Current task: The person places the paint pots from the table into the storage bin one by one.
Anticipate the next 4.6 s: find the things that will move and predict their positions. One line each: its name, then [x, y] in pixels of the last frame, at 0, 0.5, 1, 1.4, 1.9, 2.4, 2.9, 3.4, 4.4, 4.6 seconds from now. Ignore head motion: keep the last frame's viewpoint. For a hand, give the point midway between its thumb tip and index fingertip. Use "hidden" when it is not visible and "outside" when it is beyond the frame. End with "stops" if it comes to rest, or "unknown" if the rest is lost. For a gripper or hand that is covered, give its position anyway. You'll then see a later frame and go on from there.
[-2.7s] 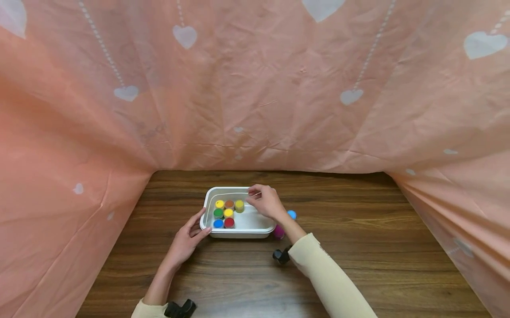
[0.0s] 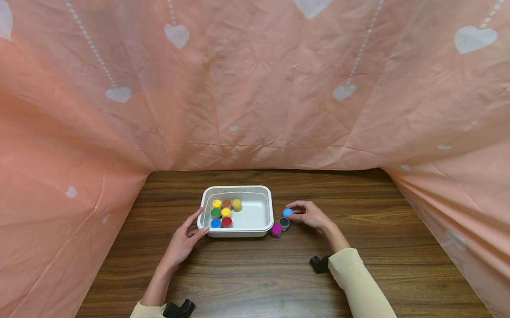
light blue paint pot: [288, 214] [288, 213] [289, 210] [288, 200] [274, 195] [259, 195] [241, 202] [237, 205] [236, 210] [236, 211]
right hand: [291, 212] [291, 212] [294, 206] [292, 198] [278, 192] [263, 193] [246, 200] [240, 203] [240, 210] [239, 211]

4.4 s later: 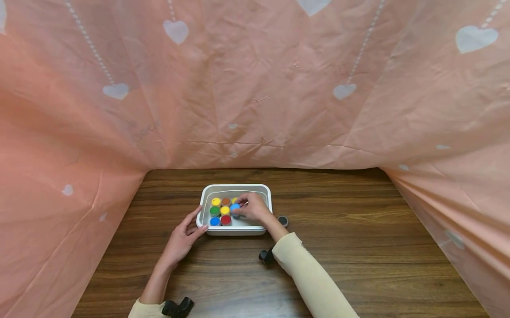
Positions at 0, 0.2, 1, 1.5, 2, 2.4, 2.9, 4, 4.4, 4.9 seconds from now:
right hand: [238, 209] [238, 210] [239, 212] [241, 212] [240, 212] [241, 210] [251, 202] [286, 215] [286, 219] [286, 221]

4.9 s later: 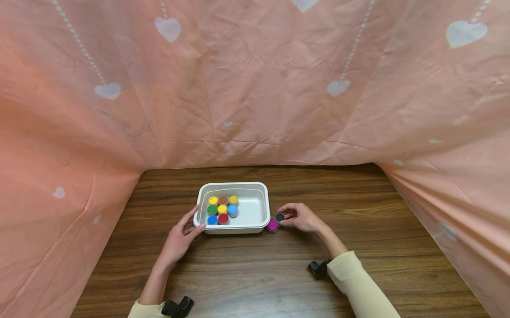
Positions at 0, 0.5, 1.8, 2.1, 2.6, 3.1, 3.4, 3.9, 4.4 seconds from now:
black paint pot: [280, 219] [280, 219] [285, 209] [283, 204] [268, 203] [248, 205] [241, 206] [234, 210] [232, 213]
right hand: [283, 218] [284, 218] [289, 207] [288, 202] [273, 201] [253, 204] [245, 206] [238, 209] [236, 213]

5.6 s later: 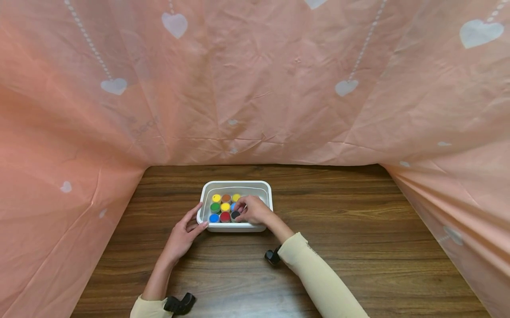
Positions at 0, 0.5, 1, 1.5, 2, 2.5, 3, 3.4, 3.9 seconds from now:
right hand: [240, 217] [240, 218] [241, 217] [242, 213] [259, 205] [278, 203] [281, 215] [279, 223] [281, 224]

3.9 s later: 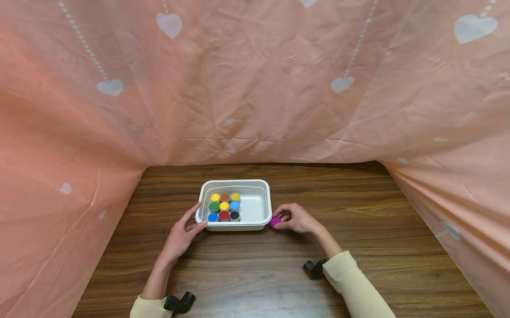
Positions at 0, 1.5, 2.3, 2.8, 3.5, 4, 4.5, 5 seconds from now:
magenta paint pot: [275, 223] [280, 205] [256, 191] [248, 189] [245, 191] [244, 192] stops
right hand: [279, 222] [283, 204] [261, 189] [251, 187] [248, 190] [247, 192] stops

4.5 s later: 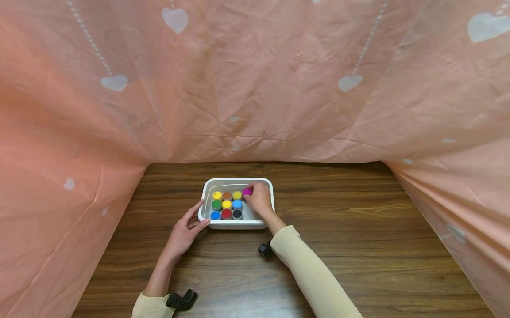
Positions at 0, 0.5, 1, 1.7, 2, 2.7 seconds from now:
right hand: [250, 192] [251, 193] [252, 194] [255, 189] [259, 190] [275, 197]

